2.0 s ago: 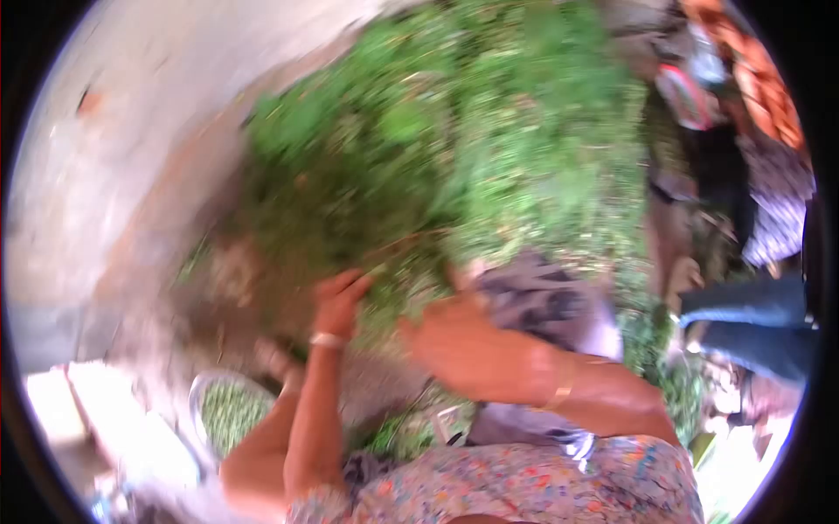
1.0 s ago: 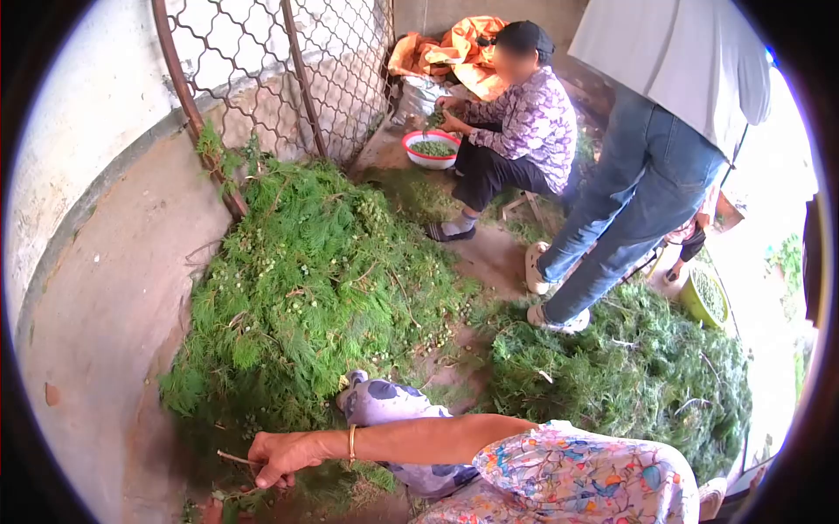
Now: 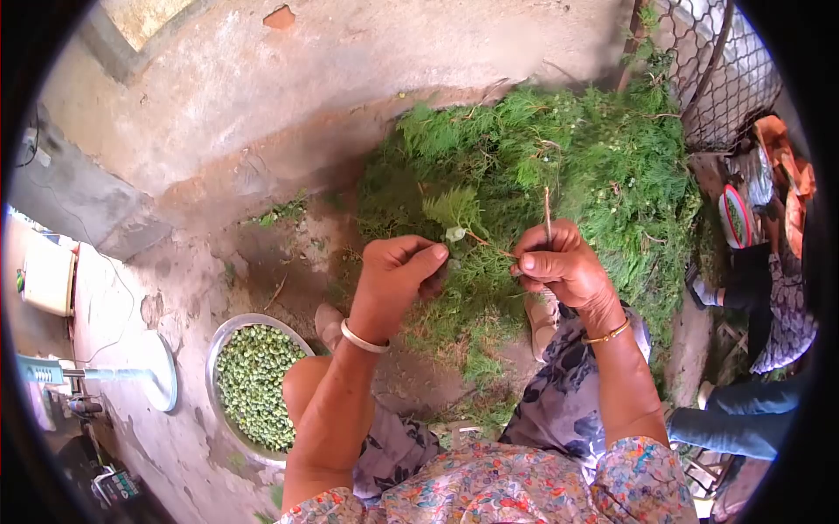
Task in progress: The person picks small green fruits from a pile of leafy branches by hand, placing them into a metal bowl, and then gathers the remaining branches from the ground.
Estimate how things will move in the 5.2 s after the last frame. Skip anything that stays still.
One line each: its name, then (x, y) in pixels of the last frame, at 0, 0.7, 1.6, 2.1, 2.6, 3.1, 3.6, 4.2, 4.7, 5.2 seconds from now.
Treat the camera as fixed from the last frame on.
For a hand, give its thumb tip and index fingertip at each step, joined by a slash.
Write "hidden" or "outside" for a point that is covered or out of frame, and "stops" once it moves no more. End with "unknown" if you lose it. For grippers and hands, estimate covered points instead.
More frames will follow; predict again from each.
cypress branch with long curved stem: (492, 246) (479, 261) (484, 237) (489, 233) (465, 248) (514, 259) (480, 231) (500, 240) (489, 233) (499, 231)
handful of small green fruits: hidden hidden (470, 240) (405, 244) (425, 261) hidden hidden (420, 261) (447, 268) (470, 273)
left hand: (439, 250)/(442, 249) (429, 245)/(425, 246) (470, 247)/(470, 240) (404, 228)/(412, 220) (420, 228)/(423, 235) (462, 265)/(458, 257) (481, 267)/(473, 277) (403, 230)/(439, 238) (478, 280)/(478, 263) (472, 279)/(470, 287)
right hand: (524, 258)/(518, 261) (513, 269)/(512, 271) (479, 263)/(482, 248) (492, 254)/(493, 255) (486, 268)/(485, 267) (566, 195)/(559, 198) (500, 237)/(502, 227) (517, 224)/(502, 224) (497, 230)/(484, 224) (517, 223)/(504, 217)

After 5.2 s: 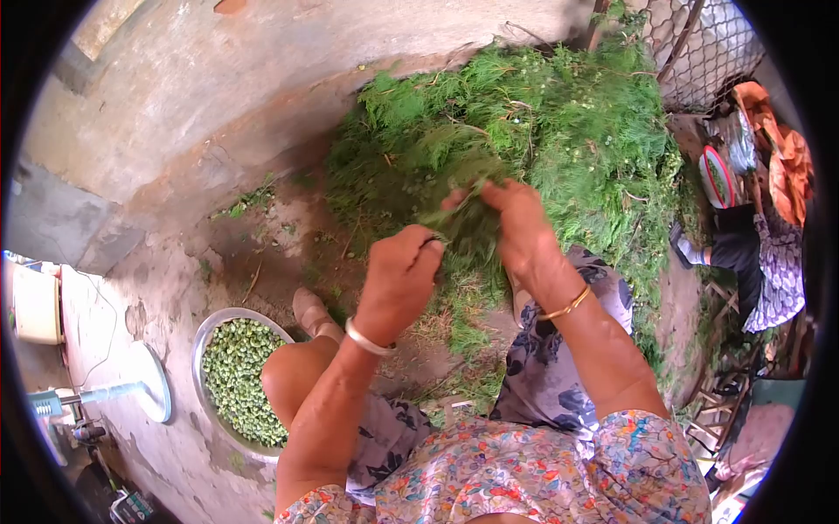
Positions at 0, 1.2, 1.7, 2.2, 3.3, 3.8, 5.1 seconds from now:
cypress branch with long curved stem: (467, 194) (459, 215) (456, 220) (465, 204) (463, 203) (451, 209) (538, 260)
handful of small green fruits: (437, 241) hidden (405, 241) hidden hidden hidden hidden
left hand: (439, 247)/(438, 256) (430, 225)/(421, 226) (431, 231)/(427, 217) (420, 229)/(424, 235) (435, 247)/(435, 241) (459, 245)/(441, 235) (205, 393)/(206, 386)
right hand: (485, 183)/(471, 178) (469, 174)/(465, 180) (463, 181)/(474, 198) (482, 173)/(480, 172) (484, 170)/(477, 175) (466, 185)/(462, 188) (576, 217)/(522, 199)

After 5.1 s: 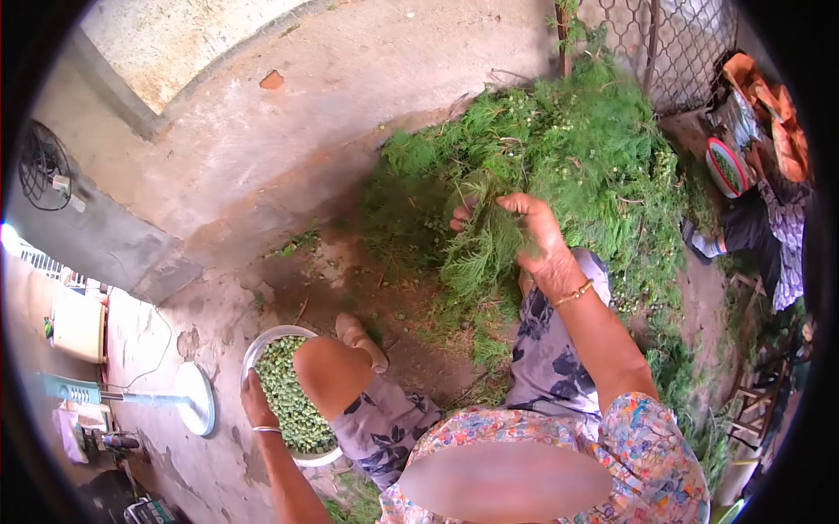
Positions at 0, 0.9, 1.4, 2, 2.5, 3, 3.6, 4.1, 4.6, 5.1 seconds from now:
cypress branch with long curved stem: (485, 236) (488, 299) (490, 320) (485, 317) (495, 320) (620, 266) hidden hidden hidden hidden
bushy forked cypress sprig: hidden hidden hidden hidden hidden hidden hidden (472, 243) (472, 243) (451, 252)
left hand: (253, 373)/(254, 373) (469, 347)/(444, 323) (464, 349)/(469, 338) (483, 354)/(475, 342) (461, 365)/(457, 355) (258, 384)/(264, 386) (308, 295)/(302, 286) (459, 298)/(459, 281) (481, 313)/(471, 288) (443, 279)/(443, 270)
right hand: (503, 199)/(469, 197) (479, 305)/(489, 320) (493, 328)/(496, 326) (485, 333)/(489, 321) (479, 335)/(488, 326) (648, 264)/(647, 267) (679, 338)/(674, 344) (514, 185)/(514, 189) (521, 169)/(523, 180) (503, 188)/(499, 192)

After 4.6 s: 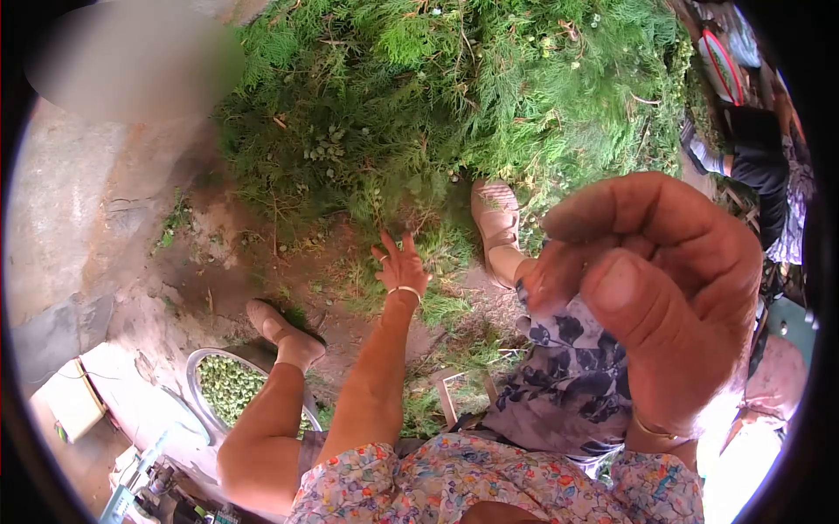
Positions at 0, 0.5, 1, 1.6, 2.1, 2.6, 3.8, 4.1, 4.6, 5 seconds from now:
bushy forked cypress sprig: (400, 210) (349, 250) (175, 428) (168, 412) (162, 431) (132, 436) (148, 447) (177, 418) (167, 402) (153, 425)
handful of small green fruits: hidden hidden hidden hidden (250, 385) hidden (250, 375) (288, 331) (373, 242) (348, 258)
left hand: (424, 272)/(401, 234) (351, 270)/(347, 254) (215, 389)/(193, 340) (195, 396)/(179, 344) (188, 398)/(173, 353) (159, 400)/(152, 339) (175, 413)/(168, 356) (191, 391)/(194, 346) (183, 367)/(182, 324) (167, 387)/(160, 337)
right hand: (624, 272)/(564, 206) (477, 314)/(451, 301) (269, 392)/(265, 370) (208, 358)/(217, 358) (202, 345)/(241, 370) (202, 243)/(264, 225) (187, 388)/(224, 358) (189, 279)/(220, 281) (281, 83)/(313, 146) (184, 314)/(261, 287)

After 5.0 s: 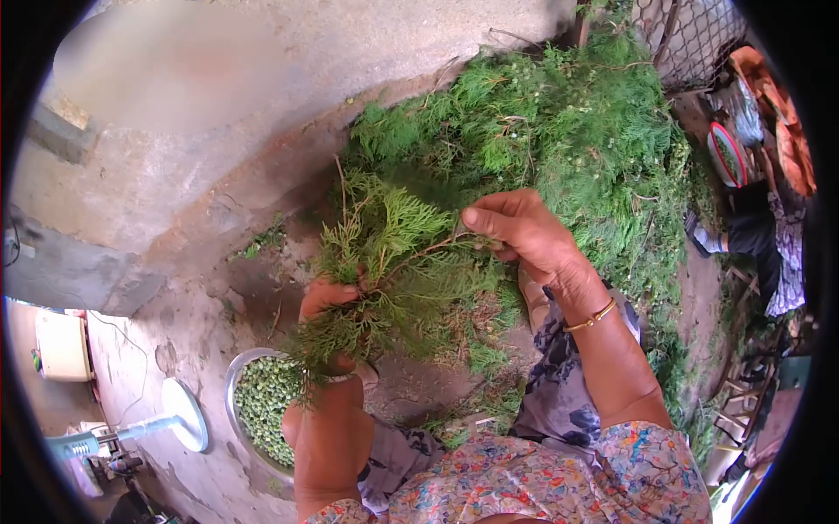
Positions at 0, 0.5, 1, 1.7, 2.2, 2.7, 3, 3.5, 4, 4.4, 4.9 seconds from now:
bushy forked cypress sprig: (383, 272) (376, 276) (372, 270) (405, 280) (414, 272) (392, 250) (396, 253) (392, 263) (394, 263) (396, 265) (385, 250)
handful of small green fruits: (515, 214) (508, 215) (501, 217) (518, 212) (530, 208) (483, 245) (454, 267) hidden hidden hidden hidden
left hand: (343, 291)/(353, 260) (345, 294)/(347, 274) (347, 293)/(349, 274) (405, 287)/(410, 263) (417, 282)/(411, 262) (398, 251)/(402, 245) (394, 253)/(405, 255) (400, 278)/(410, 260) (400, 265)/(404, 259) (406, 261)/(410, 252) (377, 256)/(380, 244)
right hand: (462, 214)/(466, 231) (467, 229)/(471, 234) (498, 199)/(487, 201) (441, 247)/(448, 241) (514, 178)/(508, 184) (434, 265)/(437, 262) (429, 283)/(429, 267) (426, 285)/(423, 265) (429, 285)/(419, 268) (427, 303)/(425, 291) (458, 239)/(456, 240)

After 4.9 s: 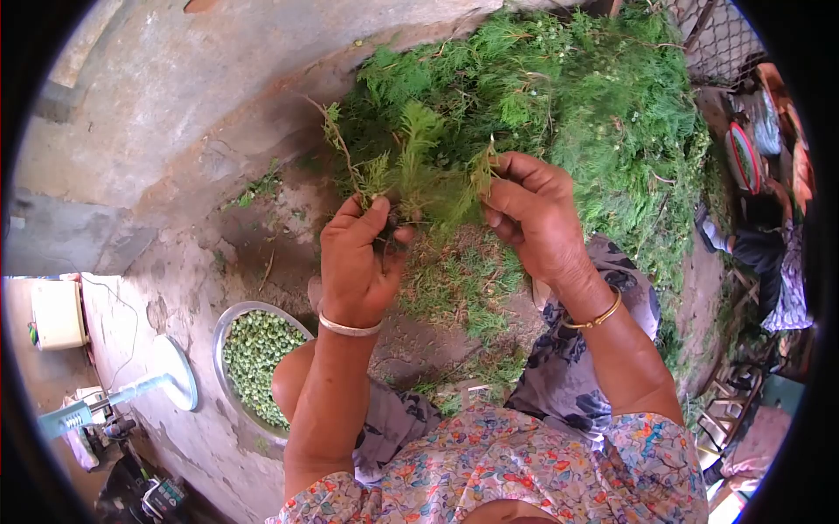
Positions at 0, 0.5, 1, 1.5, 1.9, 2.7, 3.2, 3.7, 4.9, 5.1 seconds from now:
bushy forked cypress sprig: (400, 190) (437, 214) (430, 206) (404, 196) (407, 204) (421, 200) (497, 277) (517, 262) hidden hidden
handful of small green fruits: hidden hidden (519, 175) (461, 219) (476, 214) (510, 204) (583, 192) (600, 216) (546, 222) (537, 226)
left hand: (383, 201)/(386, 188) (455, 232)/(454, 211) (417, 217)/(425, 202) (389, 200)/(398, 193) (398, 210)/(402, 208) (410, 204)/(412, 193) (464, 327)/(474, 295) (408, 286)/(412, 271) (422, 280)/(418, 278) (396, 296)/(396, 292)
right hand: (482, 188)/(478, 189) (456, 215)/(454, 223) (516, 158)/(495, 160) (438, 234)/(437, 220) (438, 233)/(437, 236) (508, 164)/(488, 178) (579, 149)/(563, 160) (590, 174)/(573, 187) (535, 189)/(536, 210) (525, 193)/(525, 212)

